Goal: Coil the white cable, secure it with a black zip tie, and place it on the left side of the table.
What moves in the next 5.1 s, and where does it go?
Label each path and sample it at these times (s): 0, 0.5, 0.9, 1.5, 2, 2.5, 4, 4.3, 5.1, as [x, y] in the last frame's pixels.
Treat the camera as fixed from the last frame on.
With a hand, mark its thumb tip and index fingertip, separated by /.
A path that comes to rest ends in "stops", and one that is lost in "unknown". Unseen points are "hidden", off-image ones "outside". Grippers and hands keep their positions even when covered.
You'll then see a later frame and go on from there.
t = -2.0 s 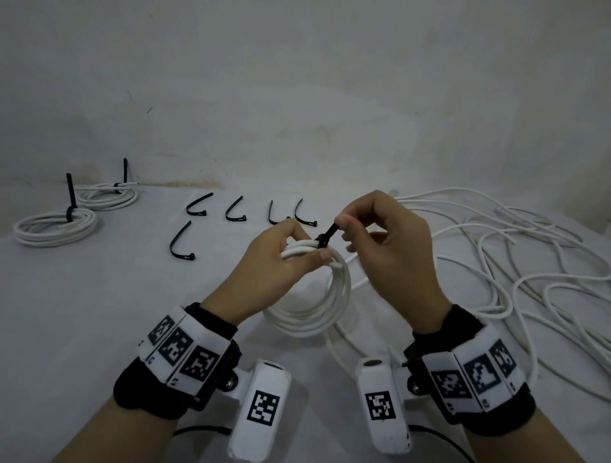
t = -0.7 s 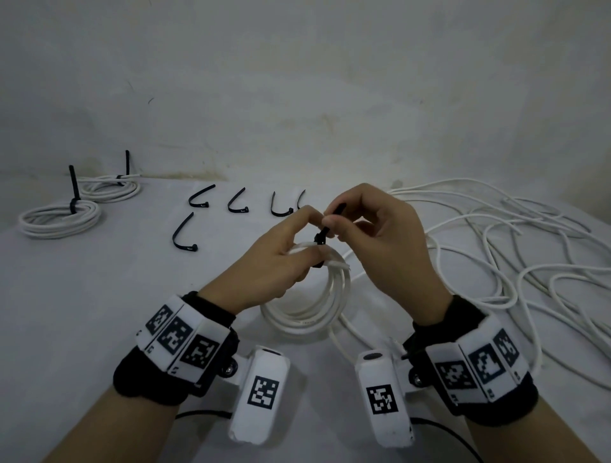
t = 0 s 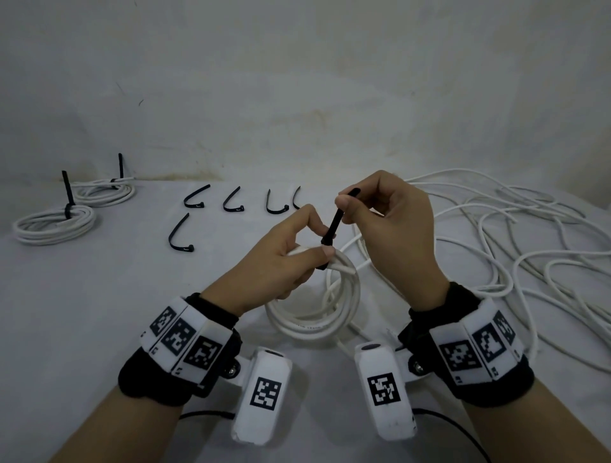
coiled white cable: [313, 293] [297, 265] [310, 259] [308, 253] [315, 248] [314, 276] [137, 256] [47, 260] outside
black zip tie: [333, 227] [293, 197] [294, 188] [289, 184] [295, 177] [311, 207] [162, 190] [70, 202] [12, 245]
left hand: [330, 246]/[320, 240] [277, 200]/[298, 211] [293, 203]/[321, 210] [290, 206]/[316, 204] [288, 201]/[320, 243] [317, 226]/[315, 265] [142, 212]/[172, 211] [39, 222]/[66, 226] [43, 288]/[11, 253]
right hand: [337, 197]/[346, 202] [304, 232]/[319, 217] [320, 223]/[339, 227] [332, 244]/[307, 215] [346, 234]/[314, 201] [337, 224]/[319, 204] [219, 222]/[207, 250] [231, 294]/[215, 284] [232, 293]/[212, 294]

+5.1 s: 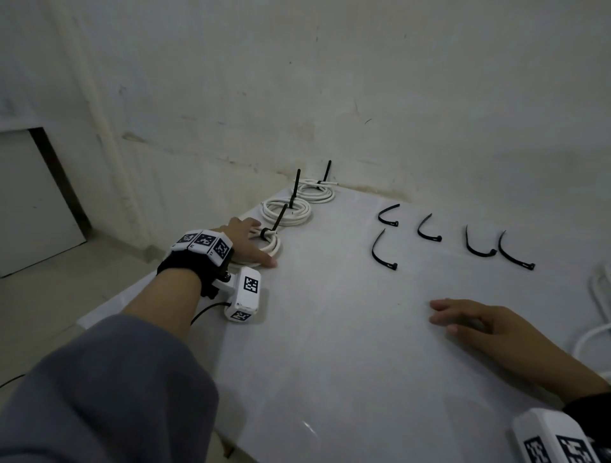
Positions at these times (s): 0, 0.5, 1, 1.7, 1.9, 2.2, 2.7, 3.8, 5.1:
coiled white cable: [258, 245] [257, 242] [277, 243] stops
left hand: [276, 260]/[258, 225] [282, 249]/[259, 219] [480, 255]/[487, 249] [580, 394]/[568, 367] [603, 356]/[585, 365] [570, 290]/[593, 306] [590, 263]/outside outside [542, 225]/[554, 249]
right hand: [444, 332]/[433, 327] [445, 326]/[433, 327] [570, 330]/[554, 334] outside outside outside outside outside outside

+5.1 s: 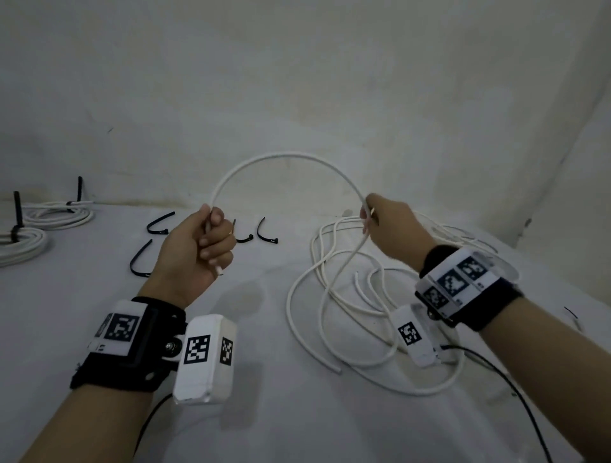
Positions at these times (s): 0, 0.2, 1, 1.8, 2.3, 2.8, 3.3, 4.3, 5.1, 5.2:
long white cable: [329, 191] [318, 196] [260, 253] [296, 266] [288, 263] [274, 246] [232, 229] [292, 267] [288, 269] [288, 270]
left hand: [213, 207]/[214, 224] [205, 205]/[208, 218] [243, 220]/[259, 238] [277, 243]/[272, 266] [263, 226]/[262, 253] [233, 214]/[240, 235] [184, 209]/[193, 222] [268, 231]/[272, 259] [274, 242]/[286, 241] [270, 240]/[283, 247]
right hand: [372, 217]/[363, 215] [361, 239]/[343, 207] [295, 287]/[265, 299] [290, 234]/[304, 252] [288, 242]/[291, 247] [307, 272]/[308, 280] [334, 283]/[304, 269] [288, 228]/[284, 221] [299, 238]/[284, 233] [288, 250]/[283, 232]

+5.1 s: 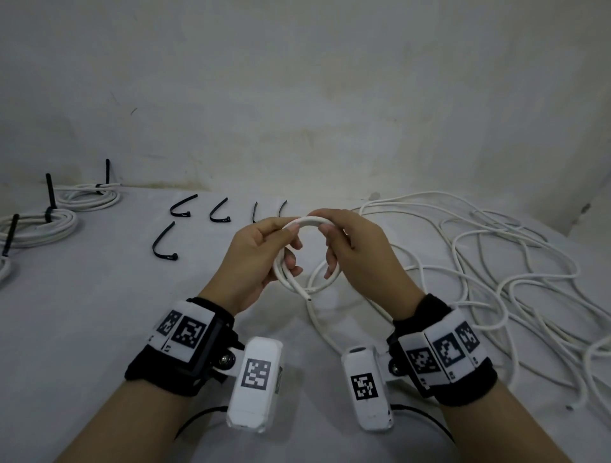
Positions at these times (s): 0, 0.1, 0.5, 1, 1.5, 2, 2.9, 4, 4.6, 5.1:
long white cable: [308, 256] [309, 257] [313, 259] [312, 257] [300, 245] [343, 234] [339, 233] [319, 216] [337, 236] [341, 202]
left hand: [294, 226]/[306, 225] [290, 224]/[303, 231] [296, 215]/[295, 249] [294, 208]/[287, 241] [331, 285]/[335, 293] [307, 242]/[319, 236] [336, 183]/[347, 208] [312, 159]/[323, 187] [344, 187]/[345, 212] [310, 152]/[326, 173]
right hand: [321, 222]/[305, 216] [309, 235]/[303, 215] [321, 228]/[305, 219] [328, 211]/[332, 243] [340, 201]/[343, 236] [386, 199]/[385, 233] [368, 201]/[375, 233] [442, 234]/[439, 221] [383, 195]/[372, 189] [353, 205]/[357, 181]

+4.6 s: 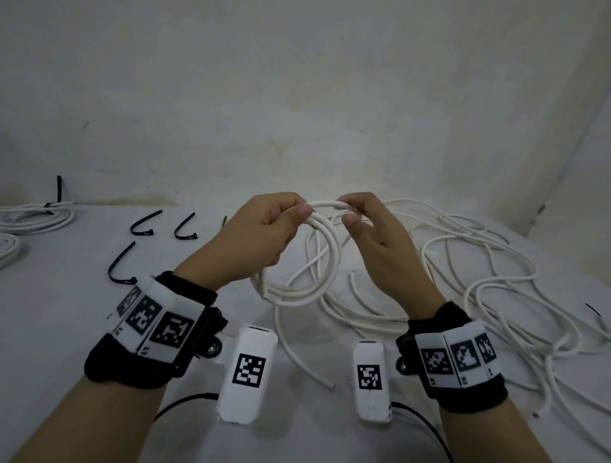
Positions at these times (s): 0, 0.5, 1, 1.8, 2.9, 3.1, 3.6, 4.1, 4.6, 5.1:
long white cable: [301, 254] [304, 219] [305, 223] [314, 227] [375, 200] [365, 199] [364, 220] [333, 225] stops
left hand: [306, 203]/[307, 229] [268, 169]/[287, 189] [294, 186]/[295, 191] [293, 190]/[297, 215] [320, 233]/[309, 253] [312, 223]/[305, 234] [305, 232]/[312, 215] [300, 202]/[312, 186] [302, 213]/[309, 194] [294, 204]/[319, 213]
right hand: [346, 210]/[335, 203] [316, 221]/[320, 197] [330, 221]/[322, 202] [351, 189]/[331, 217] [433, 167]/[416, 216] [437, 162]/[414, 218] [419, 191]/[400, 228] [380, 191]/[373, 234] [383, 190]/[376, 233] [376, 192]/[374, 234]

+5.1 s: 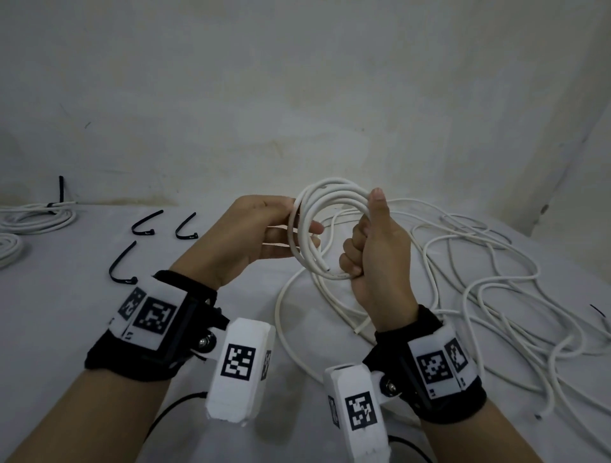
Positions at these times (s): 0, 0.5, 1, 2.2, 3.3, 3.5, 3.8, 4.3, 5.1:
long white cable: [332, 228] [318, 232] [318, 230] [323, 228] [325, 233] [321, 236] [315, 240] [323, 245] [335, 231]
left hand: [293, 203]/[319, 213] [310, 198]/[317, 197] [313, 202]/[316, 189] [310, 193]/[315, 200] [325, 198]/[322, 195] [316, 190]/[318, 214] [317, 190]/[315, 216] [322, 194]/[316, 225] [336, 233]/[328, 227]
right hand: [376, 191]/[374, 233] [359, 195]/[343, 223] [354, 196]/[326, 185] [336, 205]/[339, 188] [343, 198]/[336, 190] [338, 199]/[327, 194] [345, 201]/[328, 223] [347, 191]/[365, 234] [369, 183]/[380, 228]

